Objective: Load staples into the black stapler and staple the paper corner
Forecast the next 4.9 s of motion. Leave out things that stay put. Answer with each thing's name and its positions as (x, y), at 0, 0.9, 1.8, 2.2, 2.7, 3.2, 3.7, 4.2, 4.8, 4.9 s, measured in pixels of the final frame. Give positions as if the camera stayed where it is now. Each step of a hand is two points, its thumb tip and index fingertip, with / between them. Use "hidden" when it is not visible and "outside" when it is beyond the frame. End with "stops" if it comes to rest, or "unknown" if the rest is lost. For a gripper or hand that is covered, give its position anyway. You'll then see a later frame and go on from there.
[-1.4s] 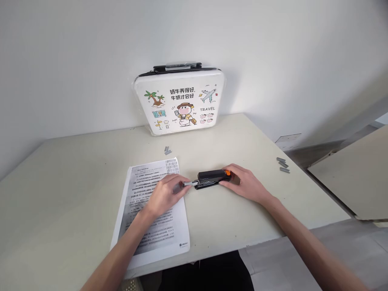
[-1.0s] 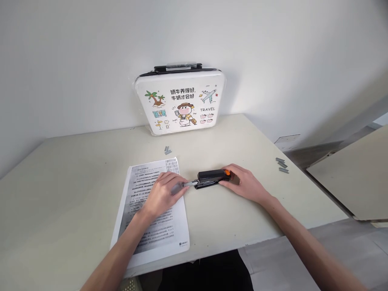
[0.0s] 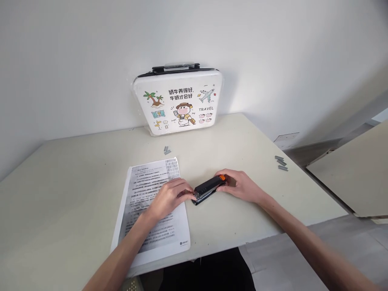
black stapler with orange button: (209, 188) (206, 187) (209, 185) (208, 186) (201, 190) stops
printed paper sheets: (153, 210) (153, 210) (164, 220) (169, 218) (170, 218) (171, 221) stops
left hand: (198, 198)/(194, 196) (187, 201)/(187, 195) (156, 275)/(185, 239) (190, 280)/(189, 220) (201, 204)/(198, 177) stops
right hand: (218, 188)/(216, 181) (216, 189)/(214, 182) (216, 189)/(217, 181) (219, 178)/(215, 176) (185, 171)/(186, 178) (185, 171)/(189, 180) (184, 173)/(188, 181) (186, 177)/(186, 179) (189, 178)/(185, 176) (189, 179)/(185, 176)

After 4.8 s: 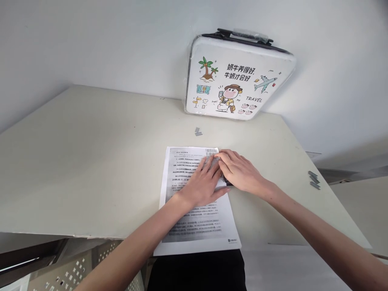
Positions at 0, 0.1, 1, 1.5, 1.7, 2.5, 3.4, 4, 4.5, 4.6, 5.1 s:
black stapler with orange button: (229, 178) (229, 178) (233, 179) (238, 172) (246, 161) (259, 147) (258, 150) (258, 152) (260, 153) stops
printed paper sheets: (196, 197) (195, 197) (186, 206) (191, 203) (197, 197) (221, 187) (214, 188) stops
left hand: (232, 190)/(230, 164) (232, 190)/(229, 164) (222, 193)/(220, 168) (218, 181)/(219, 158) (221, 179)/(226, 158) (243, 167)/(244, 154) (237, 165)/(238, 151) (237, 166)/(240, 154) (235, 158)/(238, 154) (233, 156)/(237, 154) (232, 159)/(234, 151)
right hand: (222, 162)/(214, 159) (222, 162)/(214, 158) (238, 167)/(227, 172) (238, 176)/(242, 171) (244, 164)/(248, 163) (257, 149)/(259, 149) (256, 152)/(258, 149) (256, 153)/(257, 146) (257, 154)/(259, 148) stops

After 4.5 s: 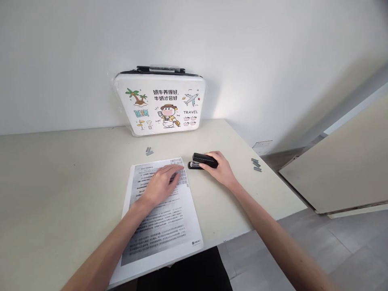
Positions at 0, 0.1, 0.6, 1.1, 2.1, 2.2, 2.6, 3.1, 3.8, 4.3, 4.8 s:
printed paper sheets: (158, 214) (158, 214) (158, 214) (158, 214) (152, 216) stops
left hand: (180, 173)/(186, 169) (178, 172)/(185, 169) (181, 175)/(184, 166) (181, 168)/(184, 163) (174, 169)/(182, 163) (175, 168)/(183, 161) (181, 168)/(185, 165) (175, 158)/(175, 157) (172, 159)/(179, 161) (188, 174)/(191, 158) (180, 166)/(182, 161)
right hand: (201, 164)/(203, 158) (201, 164)/(203, 158) (201, 165)/(203, 159) (202, 165)/(202, 159) (217, 152)/(210, 156) (217, 152)/(210, 156) (208, 158)/(206, 160) (207, 167)/(205, 164) (210, 168)/(201, 166) (213, 164)/(206, 162) (205, 163)/(208, 160)

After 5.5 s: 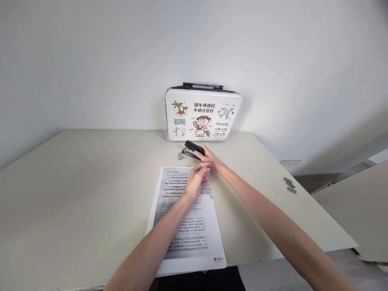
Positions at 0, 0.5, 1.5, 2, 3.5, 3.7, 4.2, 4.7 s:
left hand: (212, 169)/(211, 166) (200, 158)/(210, 162) (216, 160)/(217, 160) (209, 188)/(209, 173) (200, 176)/(207, 174) (200, 175)/(206, 171) (178, 160)/(179, 155) (180, 164)/(180, 157)
right hand: (196, 151)/(197, 149) (207, 178)/(205, 171) (273, 174)/(268, 168) (266, 178)/(261, 172) (221, 161)/(218, 156) stops

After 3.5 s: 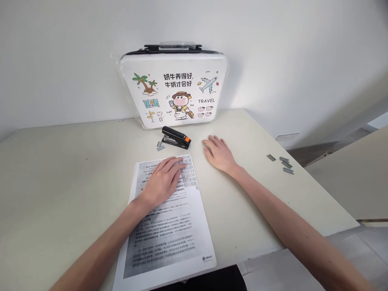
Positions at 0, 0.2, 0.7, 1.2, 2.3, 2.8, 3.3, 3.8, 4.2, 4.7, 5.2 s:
black stapler with orange button: (176, 137) (176, 137) (176, 137) (176, 137) (176, 137) (176, 137) (187, 139) (231, 177) stops
silver staple strip: (161, 148) (161, 148) (161, 148) (161, 148) (159, 150) (154, 153) (147, 150) (182, 161) (205, 181) (194, 160) (193, 170)
left hand: (179, 172)/(187, 167) (179, 171)/(186, 164) (150, 156)/(152, 148) (154, 159)/(155, 151) (160, 152)/(162, 149) (157, 153)/(158, 153) (151, 149)/(154, 150) (185, 161)/(187, 161) (207, 186)/(208, 181) (196, 165)/(195, 162) (195, 171)/(196, 170)
right hand: (206, 148)/(203, 142) (206, 149)/(204, 143) (206, 149)/(203, 143) (206, 149)/(203, 144) (206, 150)/(203, 144) (198, 150)/(197, 140) (191, 143)/(193, 141) (241, 179)/(236, 173) (254, 174)/(240, 175) (254, 173)/(244, 174) (256, 171)/(243, 170)

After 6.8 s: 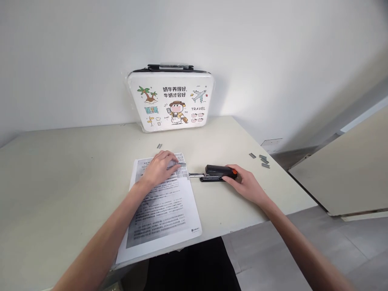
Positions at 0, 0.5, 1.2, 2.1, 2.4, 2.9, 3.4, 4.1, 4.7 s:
silver staple strip: (182, 164) (187, 165) (197, 162) (202, 158) (198, 158) (193, 159) (191, 161) (195, 170) (198, 172)
left hand: (180, 164)/(178, 163) (186, 164)/(185, 164) (187, 165)/(193, 159) (200, 158)/(197, 160) (202, 162)/(193, 162) (192, 162)/(196, 165) (192, 157)/(189, 171) (198, 170)/(193, 175) (197, 174)/(193, 171)

